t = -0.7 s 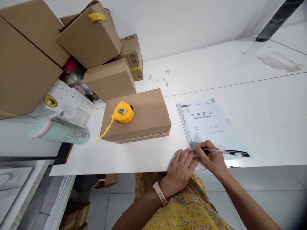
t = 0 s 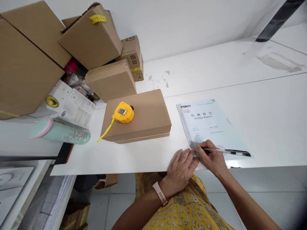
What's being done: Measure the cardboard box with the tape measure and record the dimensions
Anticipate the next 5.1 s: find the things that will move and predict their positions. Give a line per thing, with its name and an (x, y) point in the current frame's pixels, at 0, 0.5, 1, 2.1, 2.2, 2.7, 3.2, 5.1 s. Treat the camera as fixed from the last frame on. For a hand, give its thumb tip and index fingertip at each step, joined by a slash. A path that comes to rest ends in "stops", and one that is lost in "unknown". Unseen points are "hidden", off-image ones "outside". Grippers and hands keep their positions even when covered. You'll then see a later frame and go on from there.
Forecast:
yellow tape measure: (124, 113) (124, 113) (124, 113) (124, 113) (125, 112) (149, 136) (115, 122) (94, 117)
black and clear pen: (223, 151) (223, 151) (223, 151) (205, 143) (204, 142) (209, 139) stops
left hand: (192, 167)/(198, 158) (192, 167)/(197, 158) (192, 167)/(198, 158) (155, 141)/(157, 132) (133, 122)/(125, 112) (137, 143)/(148, 128) (104, 126)/(111, 121) unknown
right hand: (196, 145)/(201, 152) (196, 144)/(201, 151) (196, 144)/(202, 151) (210, 135)/(201, 125) (208, 135)/(201, 124) (191, 141)/(180, 143) (173, 103)/(178, 117) (158, 102)/(166, 111)

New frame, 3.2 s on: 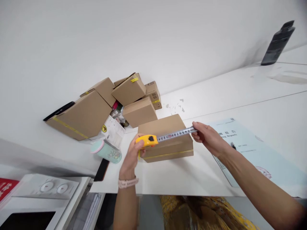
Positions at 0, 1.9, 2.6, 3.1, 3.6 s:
yellow tape measure: (147, 141) (129, 138) (177, 160) (187, 164) (183, 167)
right hand: (191, 123)/(197, 134) (178, 124)/(187, 131) (162, 111)/(168, 114) (163, 116)/(168, 119) (163, 116)/(169, 119)

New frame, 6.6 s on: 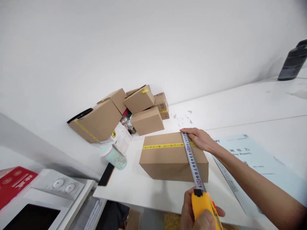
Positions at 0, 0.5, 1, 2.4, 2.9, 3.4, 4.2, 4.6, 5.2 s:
yellow tape measure: (205, 208) (205, 211) (203, 215) (143, 163) (161, 143) stops
cardboard box with yellow tape stripe: (174, 157) (174, 157) (174, 157) (175, 146) stops
black and clear pen: hidden hidden (254, 199) (254, 199) (253, 189) (282, 189) (262, 186) (273, 178) (261, 174)
right hand: (188, 134)/(179, 132) (189, 134)/(179, 132) (196, 125)/(188, 121) (203, 163)/(203, 147) (236, 169)/(247, 162) (263, 168)/(248, 159) (252, 173)/(247, 165) (249, 177)/(242, 164) (244, 171)/(235, 168)

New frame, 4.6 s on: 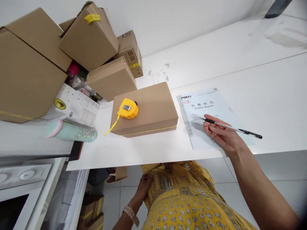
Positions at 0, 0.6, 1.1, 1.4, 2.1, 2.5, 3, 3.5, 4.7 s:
black and clear pen: (231, 128) (224, 126) (215, 141) (220, 140) (219, 138) (218, 139) (220, 138) stops
left hand: (154, 174)/(153, 174) (159, 159)/(160, 160) (201, 164)/(195, 141) (195, 157)/(196, 143) stops
right hand: (209, 127)/(206, 117) (207, 124)/(200, 121) (194, 131)/(199, 130) (197, 132)/(200, 132) (193, 136)/(200, 141) (193, 137)/(199, 141) (195, 136)/(200, 140) stops

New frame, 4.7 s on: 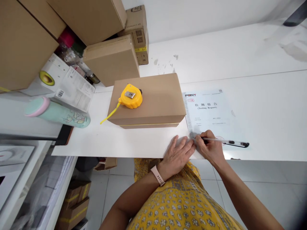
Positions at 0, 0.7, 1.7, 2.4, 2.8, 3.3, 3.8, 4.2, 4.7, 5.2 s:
yellow tape measure: (131, 96) (131, 96) (131, 96) (131, 96) (131, 96) (131, 98) (159, 124) (141, 119) (102, 98) (114, 109)
cardboard box with yellow tape stripe: (148, 101) (148, 101) (148, 101) (148, 101) (148, 101) (148, 101) (148, 101) (148, 101) (149, 108) (164, 116)
black and clear pen: (223, 141) (224, 141) (227, 140) (226, 140) (228, 145) (202, 131) (207, 142) stops
left hand: (190, 155)/(195, 144) (189, 155)/(195, 144) (189, 155)/(197, 146) (189, 155)/(197, 147) (191, 157)/(197, 147) (136, 101)/(120, 87) (147, 120)/(162, 117) (129, 113)/(138, 115) (91, 86)/(101, 91) (100, 98)/(109, 105)
right hand: (196, 136)/(200, 140) (197, 136)/(202, 140) (199, 134)/(204, 140) (199, 135)/(204, 140) (204, 131)/(205, 132) (207, 127)/(203, 114) (202, 126)/(187, 122) (202, 104)/(188, 119) (179, 87)/(184, 99) (195, 87)/(196, 101)

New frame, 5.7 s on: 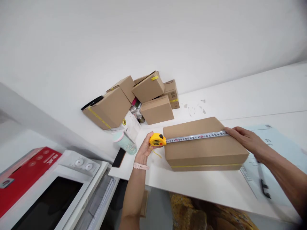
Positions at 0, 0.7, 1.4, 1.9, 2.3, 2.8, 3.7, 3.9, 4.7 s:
yellow tape measure: (157, 140) (155, 140) (202, 188) (228, 184) (229, 192) (184, 186) (203, 192) (216, 200) (225, 205)
cardboard box with yellow tape stripe: (204, 144) (199, 145) (199, 145) (199, 145) (199, 145) (199, 145) (200, 138) (199, 139) (198, 135)
left hand: (154, 132)/(158, 135) (151, 131)/(156, 136) (202, 197)/(204, 170) (228, 184)/(226, 174) (230, 190)/(226, 177) (193, 196)/(175, 163) (214, 216)/(199, 171) (229, 225)/(212, 178) (240, 227)/(217, 182)
right hand: (223, 127)/(228, 137) (222, 128)/(226, 138) (203, 113)/(208, 120) (190, 120)/(195, 122) (191, 120)/(198, 122) (224, 106)/(221, 113) (215, 116)/(215, 122) (213, 114)/(215, 120) (215, 115)/(200, 116)

